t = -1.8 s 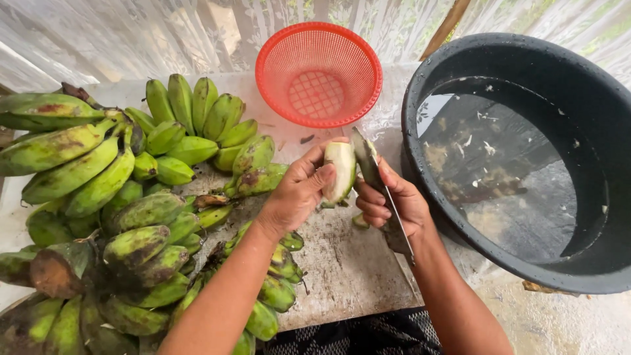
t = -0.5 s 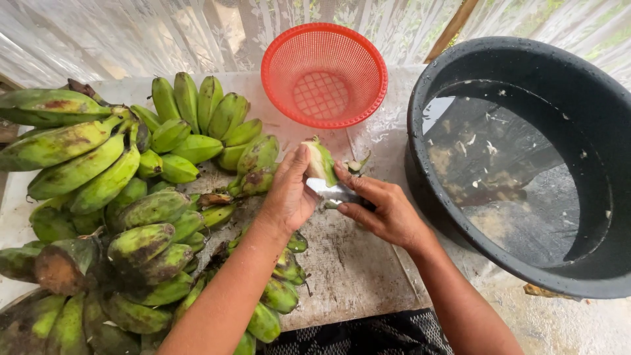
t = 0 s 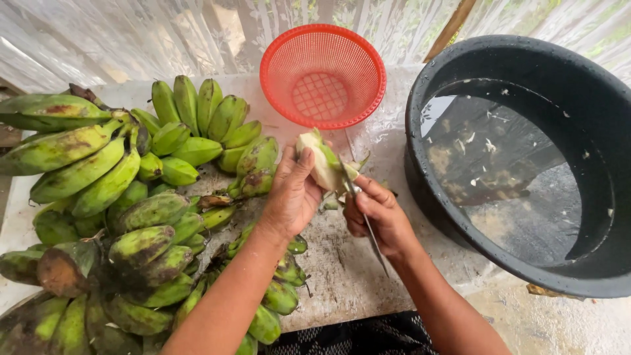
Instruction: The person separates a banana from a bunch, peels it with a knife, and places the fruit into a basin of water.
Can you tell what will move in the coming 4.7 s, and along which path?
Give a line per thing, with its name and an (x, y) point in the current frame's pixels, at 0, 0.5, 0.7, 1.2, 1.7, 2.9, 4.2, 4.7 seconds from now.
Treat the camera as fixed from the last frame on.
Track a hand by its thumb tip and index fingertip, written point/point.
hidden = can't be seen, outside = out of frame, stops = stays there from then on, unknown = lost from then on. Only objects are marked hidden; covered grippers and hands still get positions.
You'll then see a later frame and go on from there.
partly peeled banana: (323, 163) (321, 158) (317, 156) (330, 161) (330, 157) (337, 165) (313, 159) (323, 163)
metal kitchen knife: (362, 212) (354, 192) (355, 201) (368, 207) (373, 205) (362, 196) (351, 200) (367, 210)
left hand: (304, 150)/(314, 140) (303, 149)/(315, 138) (308, 151)/(312, 138) (319, 154)/(323, 136) (340, 168)/(332, 134) (346, 177)/(335, 137) (307, 152)/(310, 141) (313, 155)/(319, 133)
right hand: (361, 199)/(344, 170) (339, 196)/(337, 155) (339, 188)/(337, 157) (373, 183)/(359, 171) (367, 194)/(348, 157) (360, 174)/(347, 163) (338, 210)/(341, 177) (370, 199)/(354, 175)

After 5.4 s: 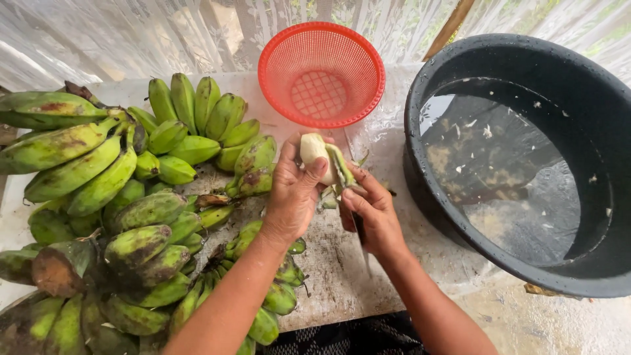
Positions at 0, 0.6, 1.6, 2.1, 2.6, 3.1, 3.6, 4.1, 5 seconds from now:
partly peeled banana: (317, 158) (325, 157) (319, 154) (321, 155) (322, 157) (328, 158) (325, 156) (333, 161) (319, 153)
metal kitchen knife: (353, 211) (360, 209) (384, 194) (355, 201) (359, 201) (379, 209) (367, 207) (364, 210) (356, 202)
left hand: (321, 161)/(319, 140) (332, 167)/(326, 133) (309, 146)/(309, 117) (306, 146)/(313, 124) (307, 147)/(316, 131) (314, 151)/(317, 123) (317, 154)/(320, 125) (336, 165)/(332, 133) (313, 153)/(308, 123)
right hand: (347, 192)/(342, 162) (350, 201)/(371, 141) (385, 166)/(368, 146) (344, 214)/(347, 167) (349, 213)/(347, 165) (376, 193)/(358, 165) (354, 200)/(355, 200) (363, 181)/(349, 160) (344, 210)/(344, 171)

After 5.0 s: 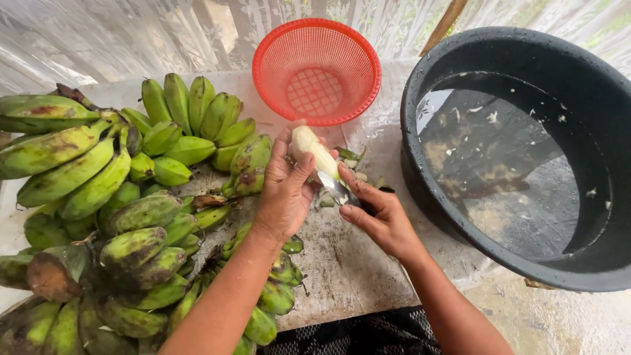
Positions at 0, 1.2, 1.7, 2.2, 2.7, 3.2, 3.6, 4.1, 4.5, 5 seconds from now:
partly peeled banana: (314, 155) (316, 179) (321, 178) (315, 175) (323, 182) (323, 183) (321, 187) (318, 181) stops
metal kitchen knife: (353, 203) (356, 170) (349, 199) (356, 189) (366, 172) (349, 202) (360, 177) (353, 200) (332, 215) (346, 201)
left hand: (309, 155)/(303, 125) (311, 154)/(325, 143) (315, 156)/(330, 144) (308, 154)/(326, 144) (317, 159)/(339, 153) (318, 159)/(340, 154) (321, 163)/(337, 154) (312, 157)/(329, 150) stops
right hand: (341, 211)/(340, 172) (345, 175)/(359, 172) (334, 205)/(336, 201) (347, 192)/(347, 198) (359, 166)/(361, 178) (335, 208)/(345, 210) (351, 180)/(359, 184) (339, 202)/(352, 207) (317, 224)/(332, 218) (332, 206)/(340, 184)

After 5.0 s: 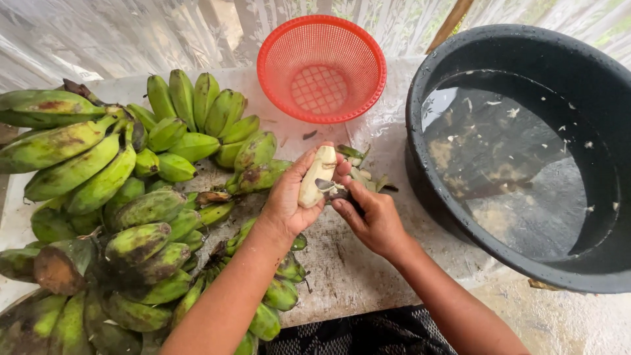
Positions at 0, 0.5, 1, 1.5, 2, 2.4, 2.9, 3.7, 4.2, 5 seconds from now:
metal kitchen knife: (348, 198) (363, 184) (353, 203) (346, 192) (370, 168) (342, 201) (347, 206) (354, 187) (351, 191) (368, 175)
right hand: (335, 203)/(342, 181) (350, 188)/(353, 194) (336, 206)/(344, 210) (331, 196)/(342, 192) (356, 168)/(360, 174) (331, 209)/(344, 202) (334, 209)/(344, 212) (343, 192)/(346, 198) (334, 194)/(340, 194) (352, 171)/(360, 182)

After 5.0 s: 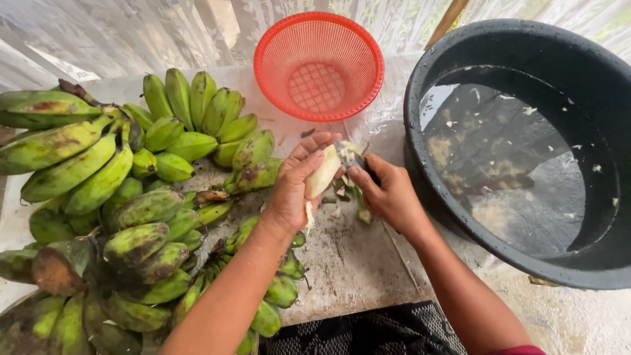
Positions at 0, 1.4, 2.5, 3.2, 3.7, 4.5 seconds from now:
metal kitchen knife: (367, 173) (368, 179) (343, 199) (356, 179) (365, 182) (370, 159)
right hand: (351, 169)/(358, 180) (357, 179)/(357, 189) (327, 201)/(336, 198) (342, 185)/(359, 186) (351, 183)/(357, 187) (353, 158)/(361, 169)

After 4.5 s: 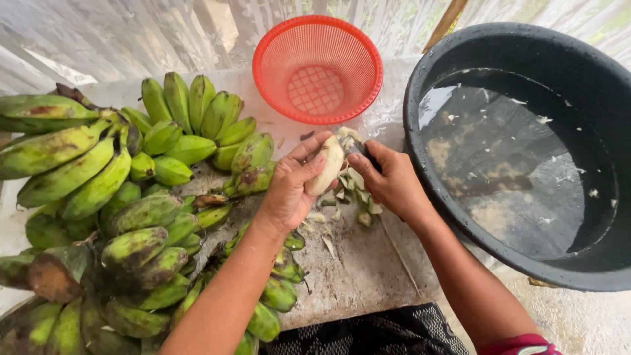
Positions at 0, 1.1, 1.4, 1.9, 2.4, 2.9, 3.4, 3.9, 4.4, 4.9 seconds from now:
partly peeled banana: (325, 167) (324, 164) (322, 166) (319, 167) (322, 172) (324, 176) (328, 174) (310, 159) (313, 170) (322, 171)
metal kitchen knife: (369, 158) (374, 169) (366, 183) (355, 191) (356, 191) (350, 190) (341, 188) (365, 196) (363, 201) (363, 202)
left hand: (322, 155)/(329, 133) (314, 150)/(331, 129) (315, 156)/(331, 133) (315, 155)/(333, 136) (316, 152)/(336, 142) (317, 159)/(336, 149) (321, 161)/(338, 148) (288, 136)/(302, 134) (311, 148)/(312, 135) (330, 158)/(320, 134)
right hand: (352, 157)/(359, 168) (363, 153)/(362, 162) (357, 176)/(354, 141) (342, 202)/(346, 146) (344, 203)/(346, 145) (335, 199)/(338, 152) (336, 187)/(344, 154) (361, 183)/(352, 167) (348, 186)/(351, 197) (355, 179)/(347, 191)

